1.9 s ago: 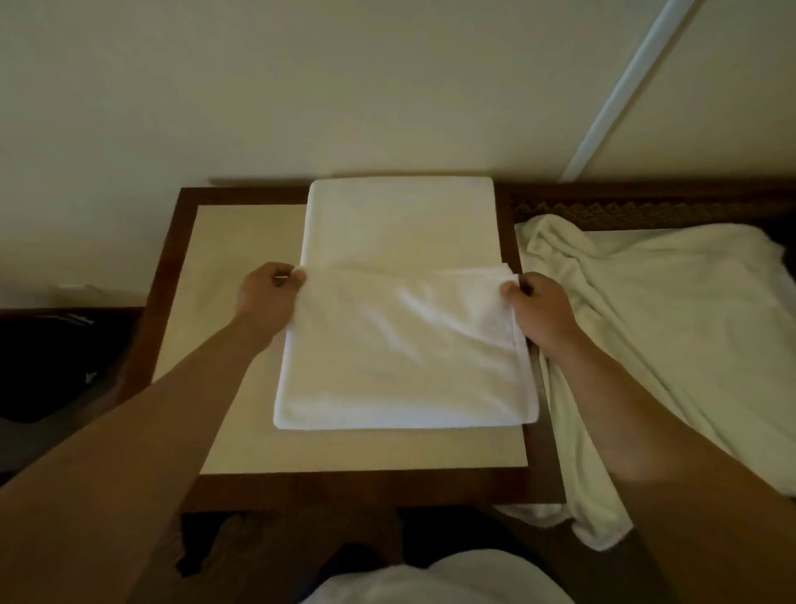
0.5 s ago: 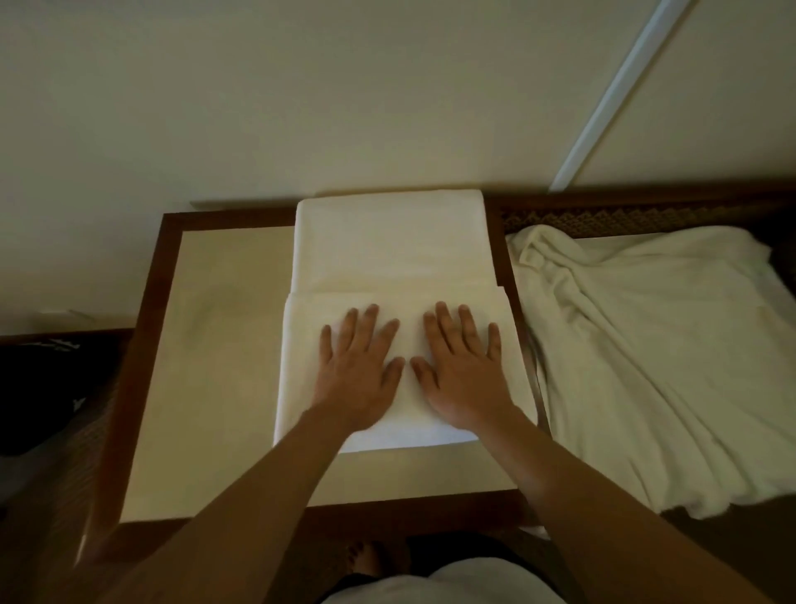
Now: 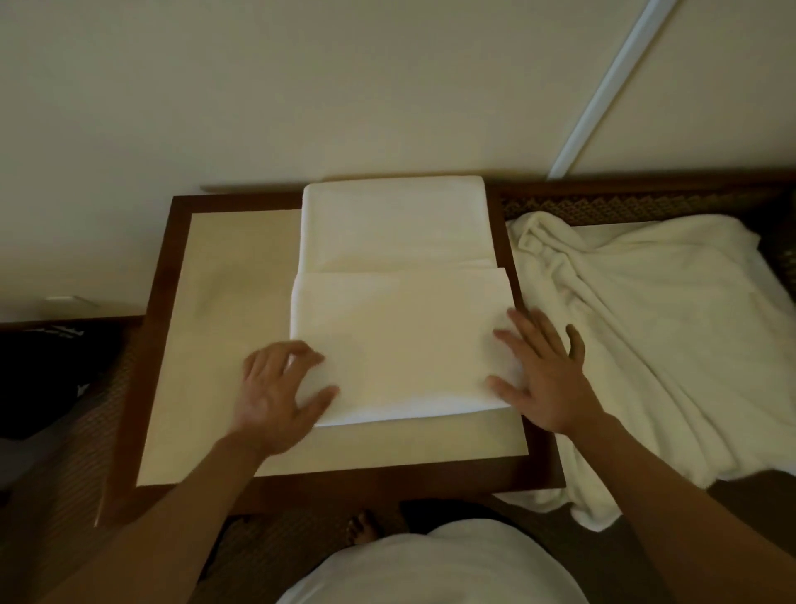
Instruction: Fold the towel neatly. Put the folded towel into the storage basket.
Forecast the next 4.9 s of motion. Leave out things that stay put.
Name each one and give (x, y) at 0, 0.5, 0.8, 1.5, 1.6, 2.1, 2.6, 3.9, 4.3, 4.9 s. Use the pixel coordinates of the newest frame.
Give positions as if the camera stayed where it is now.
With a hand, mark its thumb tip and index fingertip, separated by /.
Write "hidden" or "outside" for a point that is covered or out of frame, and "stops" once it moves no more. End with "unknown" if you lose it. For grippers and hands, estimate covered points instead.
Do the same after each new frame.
white hotel towel with gold lettering: (400, 305) (398, 303) (394, 303) (395, 319) (396, 318) (397, 311) (365, 329) (370, 339) (368, 345) (376, 385)
left hand: (332, 384)/(316, 357) (301, 390)/(300, 366) (270, 357)/(264, 341) (288, 224)/(284, 237) (309, 238)/(294, 238) (389, 287)/(374, 259) (303, 327)/(274, 313) (356, 351)/(330, 317) (324, 309)/(282, 295) (321, 359)/(311, 365)
right hand: (490, 379)/(498, 332) (508, 392)/(506, 360) (517, 363)/(524, 342) (508, 237)/(501, 244) (492, 236)/(491, 249) (437, 240)/(446, 221) (421, 345)/(449, 364) (394, 348)/(414, 303) (385, 307)/(429, 318) (416, 376)/(429, 380)

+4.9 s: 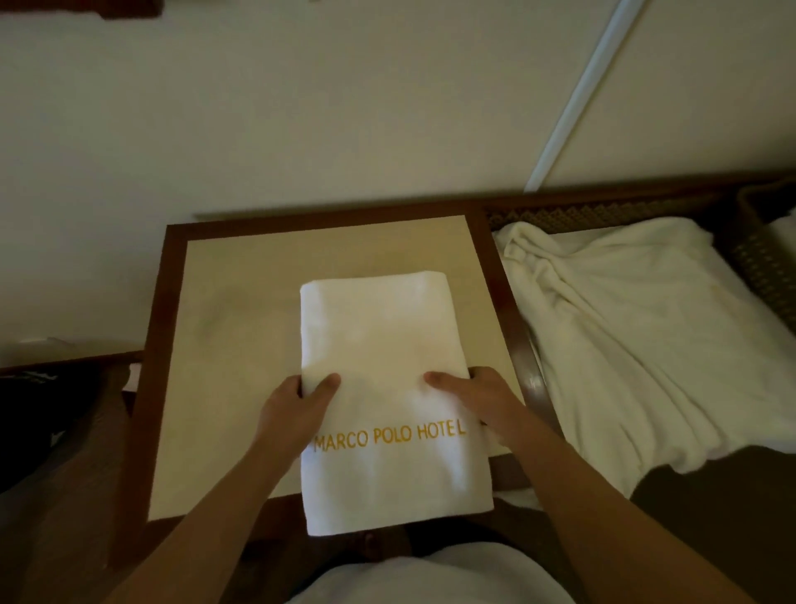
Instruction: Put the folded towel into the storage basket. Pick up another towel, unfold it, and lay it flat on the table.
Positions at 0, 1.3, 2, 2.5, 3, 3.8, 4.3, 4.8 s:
white hotel towel with gold lettering: (387, 395) outside outside outside outside outside outside outside
left hand: (332, 373)/(320, 381) outside outside outside outside outside outside outside
right hand: (426, 382)/(437, 386) outside outside outside outside outside outside outside

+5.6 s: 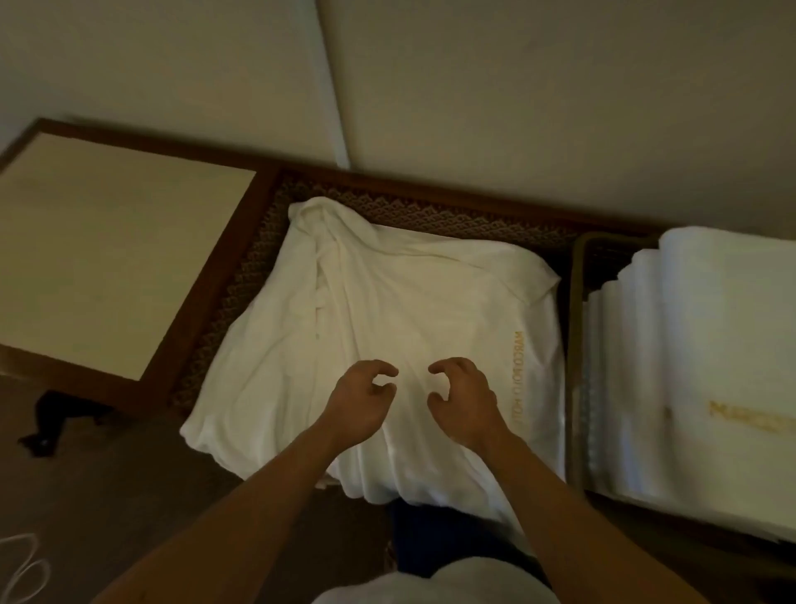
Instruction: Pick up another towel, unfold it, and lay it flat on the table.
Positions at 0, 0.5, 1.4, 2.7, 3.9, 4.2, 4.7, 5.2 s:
white hotel towel: (386, 342) (386, 342) (314, 393) outside outside outside outside outside
left hand: (391, 382)/(398, 371) (400, 271)/(405, 257) (280, 383)/(315, 357) outside outside outside outside outside
right hand: (430, 395)/(429, 369) (423, 370)/(439, 338) (352, 399)/(363, 379) (10, 532)/(5, 524) outside outside outside outside

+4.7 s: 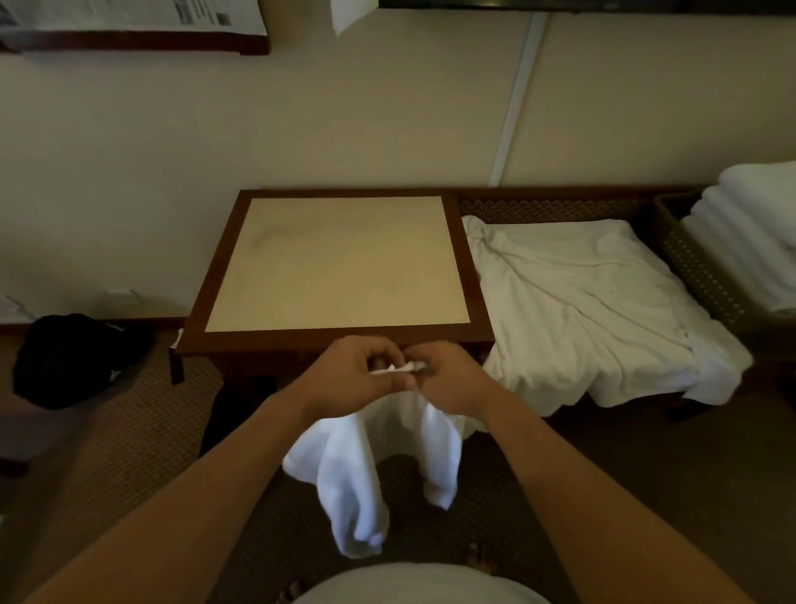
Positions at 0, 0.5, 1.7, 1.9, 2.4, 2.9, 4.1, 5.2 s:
white hotel towel: (371, 442) (402, 452) (385, 453) (383, 441) (390, 450) (405, 451) (405, 453) (419, 438)
left hand: (415, 379)/(404, 372) (366, 400)/(368, 402) (345, 405)/(351, 418) (338, 384)/(331, 385) (404, 389)/(391, 373) (385, 386)/(376, 373) (414, 374)/(408, 368) (433, 387)/(431, 375)
right hand: (402, 378)/(391, 372) (411, 389)/(427, 314) (427, 397)/(427, 398) (439, 392)/(436, 373) (411, 399)/(422, 377) (435, 363)/(440, 383) (414, 378)/(413, 365) (443, 351)/(438, 328)

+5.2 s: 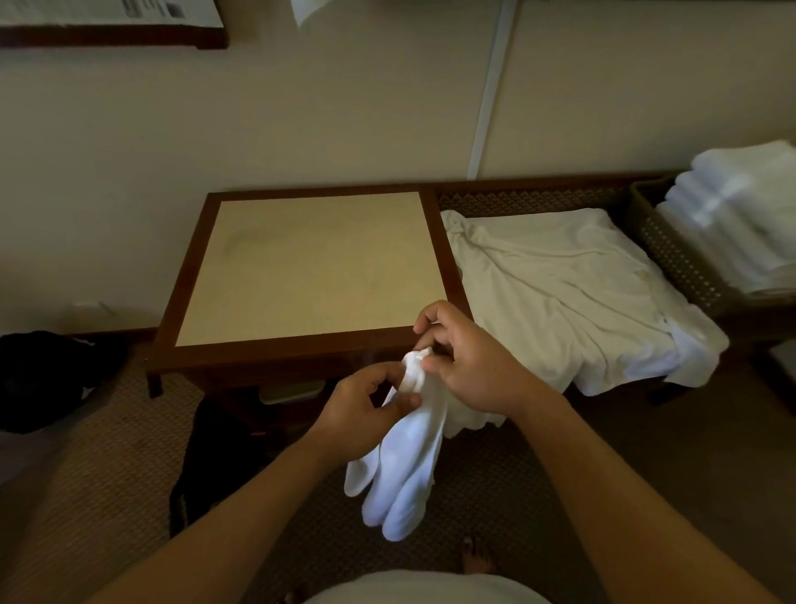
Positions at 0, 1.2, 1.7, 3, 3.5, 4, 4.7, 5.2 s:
white hotel towel: (404, 451) (384, 464) (389, 454) (394, 423) (392, 412) (392, 400) (392, 419) (391, 417)
left hand: (417, 395)/(414, 382) (383, 388)/(383, 399) (386, 391)/(383, 396) (336, 392)/(344, 386) (332, 403)/(332, 396) (318, 399)/(329, 403) (347, 356)/(357, 349) (361, 389)/(358, 376)
right hand: (425, 358)/(418, 335) (427, 375)/(430, 343) (427, 358)/(418, 353) (434, 313)/(424, 298) (422, 315)/(412, 306) (419, 307)/(407, 293) (439, 319)/(454, 278) (415, 356)/(407, 348)

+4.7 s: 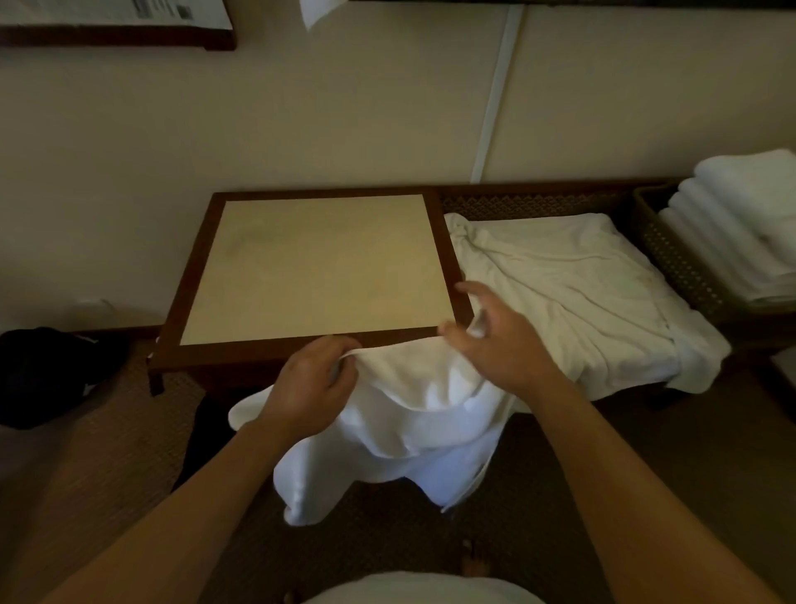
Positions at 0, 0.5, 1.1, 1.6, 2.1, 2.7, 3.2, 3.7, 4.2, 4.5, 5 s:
white hotel towel: (396, 421) (394, 419) (424, 430) (410, 441) (423, 432) (393, 417) (399, 416) (387, 416) (357, 394) (362, 408) (405, 403)
left hand: (351, 358)/(361, 351) (365, 391)/(363, 378) (411, 381)/(407, 365) (368, 364)/(381, 361) (355, 371)/(360, 373) (317, 406)/(323, 410) (356, 395)/(363, 394) (309, 394)/(318, 395) (244, 357)/(246, 360) (263, 368)/(262, 359) (308, 353)/(285, 369)
right hand: (444, 323)/(458, 282) (419, 359)/(412, 350) (431, 359)/(418, 359) (425, 355)/(438, 368) (410, 334)/(424, 328) (412, 260)/(429, 299) (379, 273)/(401, 307) (405, 280)/(420, 295) (479, 324)/(475, 313) (499, 345)/(495, 340) (530, 325)/(526, 321)

